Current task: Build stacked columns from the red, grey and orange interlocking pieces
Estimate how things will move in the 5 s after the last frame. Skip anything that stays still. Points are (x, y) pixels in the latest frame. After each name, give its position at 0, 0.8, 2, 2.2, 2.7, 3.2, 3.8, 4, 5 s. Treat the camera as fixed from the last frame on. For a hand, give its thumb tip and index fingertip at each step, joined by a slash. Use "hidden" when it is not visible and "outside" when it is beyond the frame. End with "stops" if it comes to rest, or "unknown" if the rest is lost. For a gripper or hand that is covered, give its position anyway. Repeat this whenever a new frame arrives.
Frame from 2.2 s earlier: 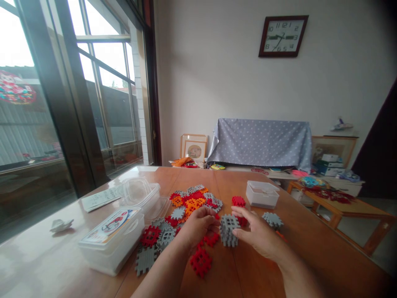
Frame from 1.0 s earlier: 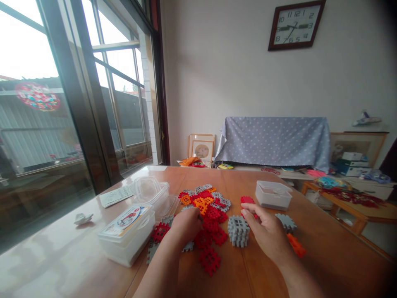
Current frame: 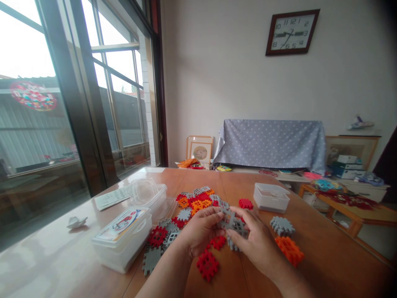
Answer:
grey square interlocking piece: (227, 217) (231, 219) (238, 222) (236, 222) (236, 222) (236, 222) (236, 222) (236, 222) hidden
grey square interlocking piece: (221, 206) (221, 206) (221, 206) (221, 206) (221, 206) (221, 206) (224, 206) (222, 200) (233, 206)
left hand: (225, 215)/(226, 215) (228, 217)/(227, 210) (216, 208)/(215, 210) (217, 209)/(214, 212) (204, 204)/(201, 203) (213, 204)/(212, 203) (224, 210)/(226, 208) (223, 205)/(224, 205) (233, 214)/(229, 214)
right hand: (232, 229)/(230, 209) (240, 218)/(237, 211) (242, 229)/(238, 208) (239, 232)/(237, 210) (255, 206)/(250, 212) (271, 204)/(259, 208) (276, 203)/(263, 206) (277, 203)/(264, 206) (239, 218)/(241, 199)

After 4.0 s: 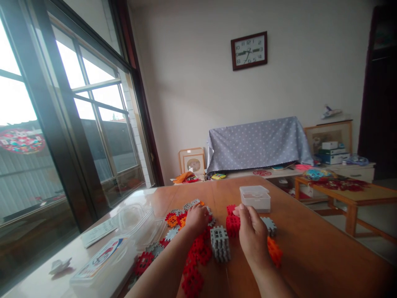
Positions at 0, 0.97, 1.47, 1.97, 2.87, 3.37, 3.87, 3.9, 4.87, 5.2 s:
grey square interlocking piece: (208, 212) (208, 218) (218, 225) (218, 232) (218, 232) (218, 232) (218, 232) (218, 232) hidden hidden
grey square interlocking piece: (203, 211) (203, 211) (203, 211) (203, 211) (203, 211) (202, 209) (202, 207) (201, 207) (210, 224) (211, 225)
left hand: (208, 218)/(209, 217) (205, 226)/(203, 226) (199, 219)/(201, 224) (199, 225)/(198, 226) (197, 213)/(198, 210) (211, 211)/(204, 207) (201, 210)/(200, 204) (201, 210)/(199, 203) (205, 240)/(201, 214) (208, 241)/(202, 216)
right hand: (243, 207)/(236, 212) (212, 229)/(213, 209) (225, 233)/(221, 215) unknown

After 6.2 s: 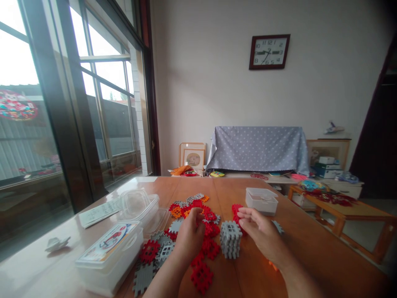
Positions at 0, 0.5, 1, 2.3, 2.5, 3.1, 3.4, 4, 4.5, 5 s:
left hand: (200, 224)/(203, 214) (210, 241)/(211, 232) (184, 224)/(188, 221) (188, 224)/(192, 218) (196, 227)/(200, 223) (201, 223)/(201, 220) (207, 220)/(207, 223) (210, 220)/(208, 216) (204, 210)/(204, 214) (207, 205)/(203, 208)
right hand: (241, 220)/(238, 212) (244, 215)/(241, 212) (243, 215)/(240, 212) (242, 216)/(239, 214) (241, 215)/(238, 214) (246, 213)/(241, 214) (247, 213)/(242, 214) stops

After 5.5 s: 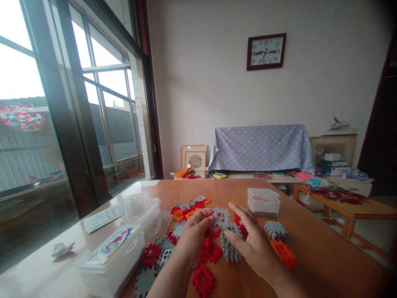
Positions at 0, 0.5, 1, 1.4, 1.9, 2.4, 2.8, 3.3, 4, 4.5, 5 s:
grey square interlocking piece: (220, 218) (230, 223) (231, 228) (231, 228) (231, 228) (231, 228) (231, 228) (231, 228) (231, 228) hidden hidden
grey square interlocking piece: (217, 219) (217, 219) (217, 219) (217, 219) (217, 219) (217, 219) (217, 219) (219, 217) (217, 204) (238, 224) (229, 218)
left hand: (215, 216)/(214, 213) (217, 217)/(215, 217) (210, 217)/(208, 217) (210, 220)/(210, 221) (214, 219)/(215, 222) (215, 218)/(216, 219) (208, 213)/(211, 213) (222, 222)/(215, 218) (217, 210)/(215, 199) (231, 238)/(227, 210) (226, 223)/(223, 222)
right hand: (230, 230)/(230, 205) (238, 229)/(234, 210) (241, 223)/(237, 213) (247, 212)/(243, 212) (252, 210)/(245, 212) (252, 209)/(245, 213) (253, 209)/(247, 212) (253, 209)/(247, 213) (250, 209)/(246, 208) (246, 219)/(239, 213) (236, 219)/(237, 217)

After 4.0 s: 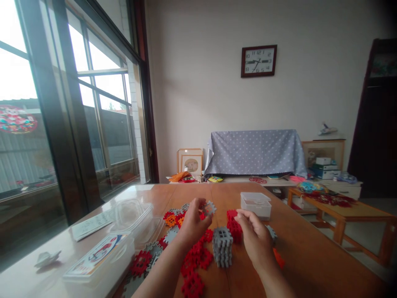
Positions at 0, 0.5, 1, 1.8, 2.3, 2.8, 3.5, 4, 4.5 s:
grey square interlocking piece: (209, 209) (227, 229) (218, 224) (219, 227) (222, 231) stops
left hand: (209, 215)/(207, 204) (220, 244)/(217, 216) (214, 229)/(213, 227) (218, 240)/(215, 221) (218, 239)/(219, 225) (218, 232)/(216, 220) (202, 223)/(220, 225) (205, 224)/(222, 228) (208, 226)/(226, 226)
right hand: (240, 214)/(237, 213) (234, 224)/(228, 218) (225, 225)/(227, 223) (228, 222)/(228, 224) (237, 215)/(236, 221) (240, 214)/(238, 218) (242, 218)/(226, 221) (235, 220)/(223, 226) unknown

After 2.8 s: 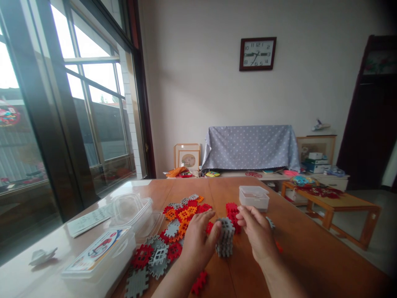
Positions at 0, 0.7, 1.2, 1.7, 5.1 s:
left hand: (220, 224)/(218, 213) (204, 215)/(221, 218) (207, 217)/(223, 221) (209, 218)/(227, 219) (211, 216)/(223, 215)
right hand: (241, 207)/(238, 210) (243, 210)/(226, 213) (236, 212)/(224, 219) unknown

